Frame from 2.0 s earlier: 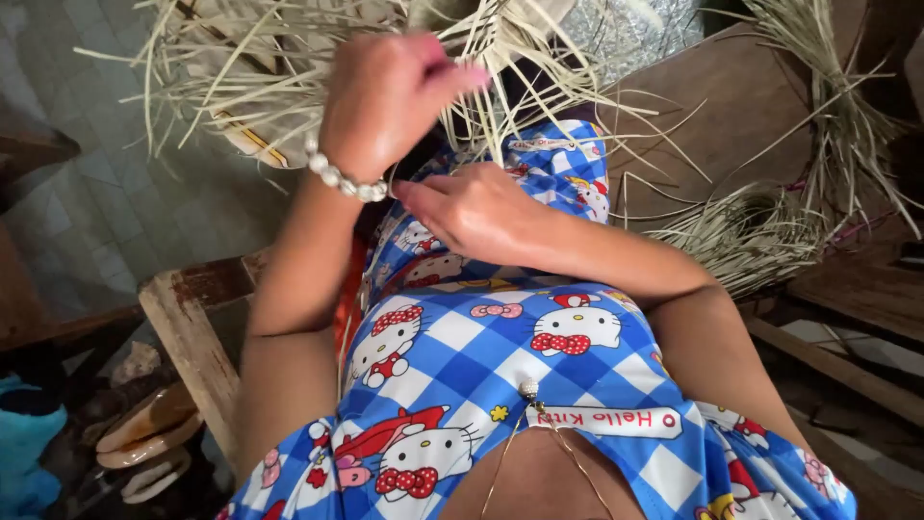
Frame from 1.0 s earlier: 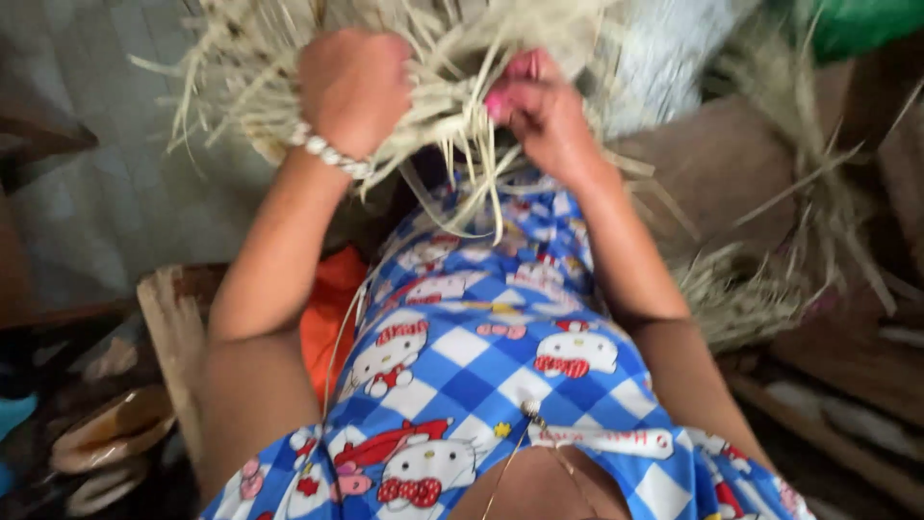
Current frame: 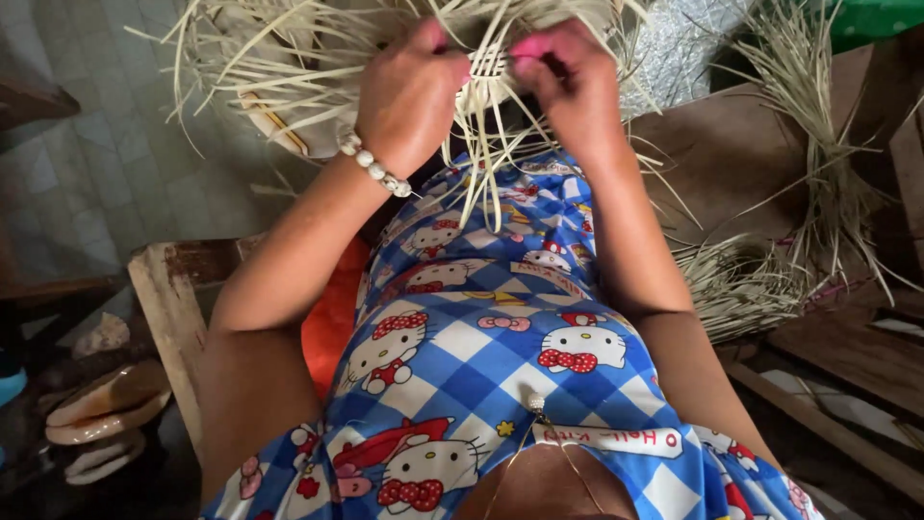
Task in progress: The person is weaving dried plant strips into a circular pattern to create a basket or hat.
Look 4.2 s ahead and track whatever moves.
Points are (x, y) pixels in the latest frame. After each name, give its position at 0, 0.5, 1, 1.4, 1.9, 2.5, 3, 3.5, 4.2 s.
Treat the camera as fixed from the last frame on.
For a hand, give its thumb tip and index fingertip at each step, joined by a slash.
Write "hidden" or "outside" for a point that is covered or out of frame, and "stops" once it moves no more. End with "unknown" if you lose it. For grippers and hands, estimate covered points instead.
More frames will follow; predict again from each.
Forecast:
partly woven straw piece with loose strips: (482, 65) (476, 70) (461, 70) (464, 73) (462, 74) (460, 79) (455, 83) stops
left hand: (445, 70)/(448, 84) (464, 92)/(461, 106) (463, 85)/(459, 102) (466, 99)/(457, 110) (464, 92)/(452, 96) (446, 73)/(444, 80) (430, 86)/(440, 69) (436, 80)/(428, 74) (413, 83)/(414, 91)
right hand: (520, 60)/(516, 61) (473, 118)/(477, 131) (482, 111)/(481, 136) (455, 149)/(452, 134) (492, 111)/(484, 87) (489, 79)/(471, 41) (464, 57)/(459, 51) (468, 62)/(463, 72) (467, 60)/(454, 63)

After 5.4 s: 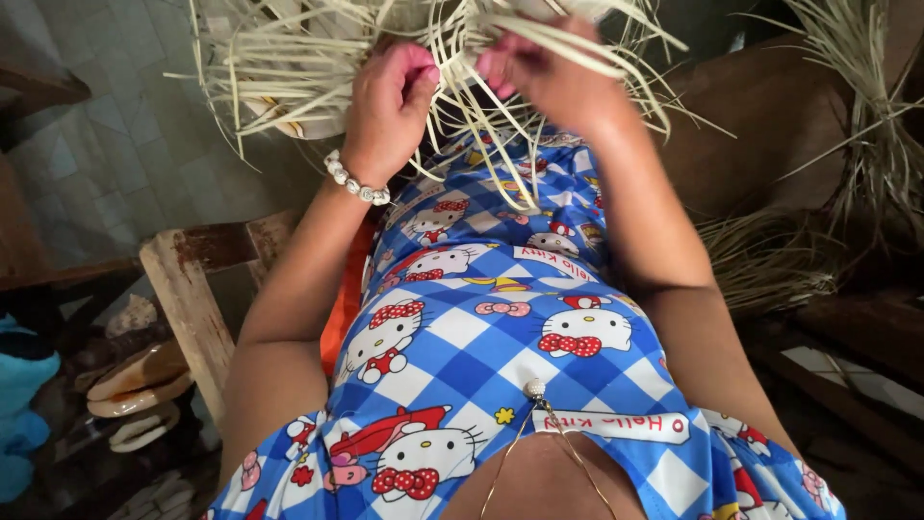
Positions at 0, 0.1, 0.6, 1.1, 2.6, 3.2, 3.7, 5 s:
partly woven straw piece with loose strips: (455, 55) (455, 50) (454, 48) (453, 49) (472, 43) (469, 42) (466, 42) (486, 52)
left hand: (433, 69)/(433, 68) (435, 71)/(434, 75) (436, 65)/(435, 77) (440, 75)/(439, 80) (466, 50)/(463, 60) (481, 61)/(478, 65) (481, 60)/(486, 60) (470, 64)/(474, 56)
right hand: (480, 61)/(488, 65) (463, 83)/(473, 103) (451, 95)/(454, 120) (469, 72)/(460, 83) (485, 41)/(482, 33) (473, 32)/(479, 34) (479, 50)/(482, 43) (491, 70)/(491, 88)

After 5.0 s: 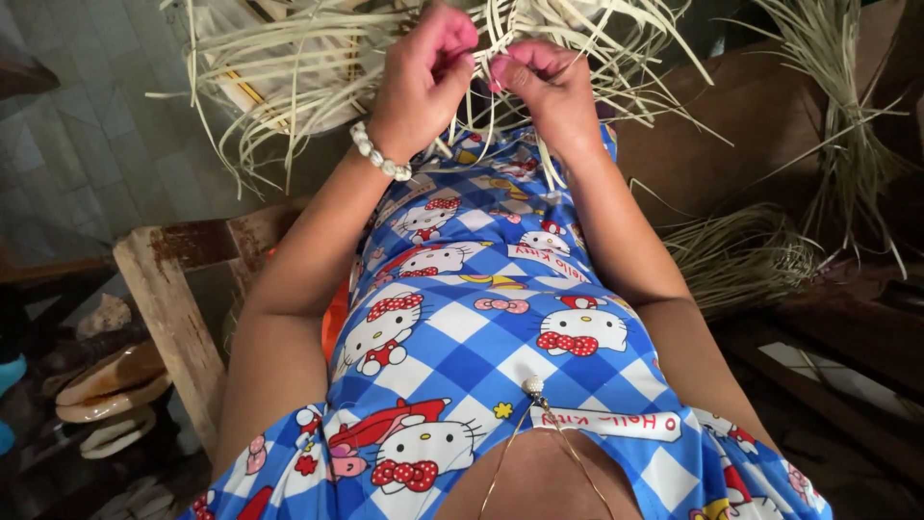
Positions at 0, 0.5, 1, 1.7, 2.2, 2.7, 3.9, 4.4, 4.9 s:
partly woven straw piece with loose strips: (487, 43) (484, 38) (492, 35) (487, 31) (475, 25) (488, 29) (496, 27) (495, 26) (490, 19)
left hand: (470, 56)/(475, 47) (482, 57)/(476, 58) (481, 50)/(478, 47) (480, 32)/(472, 29) (482, 38)/(484, 42) (493, 31)/(487, 37) (483, 48)/(493, 48) (492, 65)/(496, 54) (486, 39)/(475, 53)
right hand: (492, 62)/(491, 81) (482, 76)/(482, 73) (501, 73)/(496, 61) (552, 1)/(550, 13) (485, 31)/(479, 15) unknown

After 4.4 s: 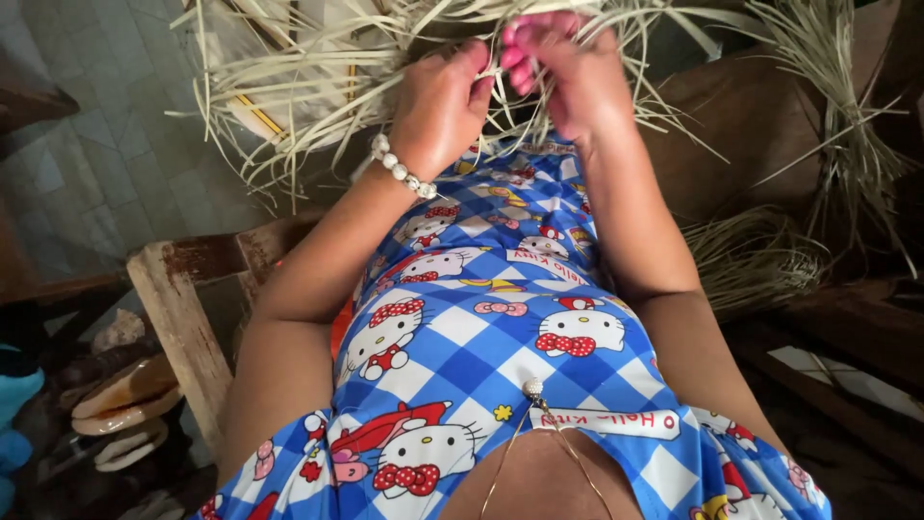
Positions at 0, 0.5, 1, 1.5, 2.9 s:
left hand: (485, 79)/(488, 69) (478, 55)/(468, 68) (488, 58)/(481, 65) (481, 48)/(486, 59) (480, 49)/(469, 32)
right hand: (517, 29)/(513, 35) (492, 49)/(491, 29) outside (533, 60)/(533, 62) (509, 16)/(523, 1)

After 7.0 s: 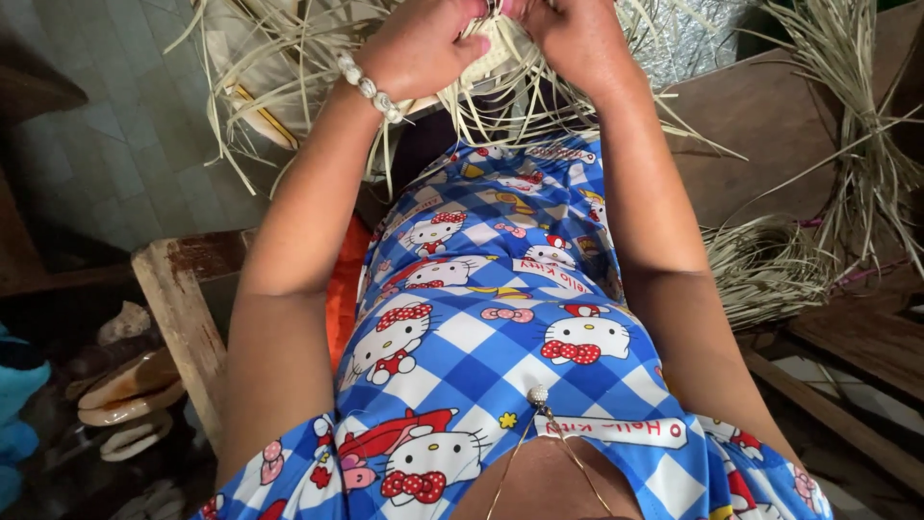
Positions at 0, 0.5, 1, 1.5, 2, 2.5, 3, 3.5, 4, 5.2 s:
left hand: (486, 44)/(479, 29) (471, 70)/(484, 28) (505, 51)/(495, 35) (496, 15)/(484, 25) (487, 3)/(474, 18) (484, 54)/(486, 28) (490, 57)/(490, 33) (498, 69)/(476, 54) (486, 36)/(489, 11) (494, 40)/(481, 54)

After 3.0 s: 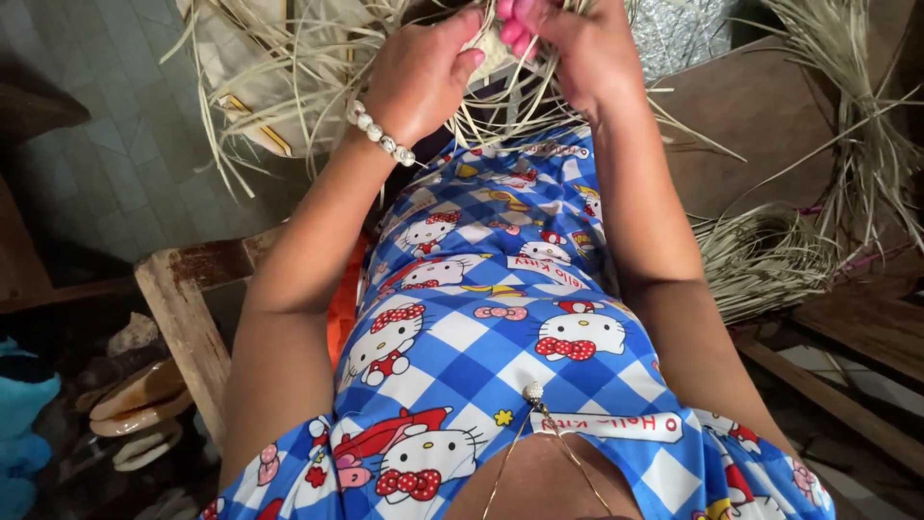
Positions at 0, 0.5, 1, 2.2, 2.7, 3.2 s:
left hand: (476, 57)/(475, 33) (485, 69)/(462, 55) (471, 36)/(472, 11) (479, 40)/(467, 54) (484, 46)/(477, 54) (474, 49)/(466, 42)
right hand: (512, 2)/(512, 6) (514, 1)/(508, 5) (498, 11)/(508, 16) (487, 56)/(484, 58) (488, 54)/(492, 73) (479, 52)/(484, 57)

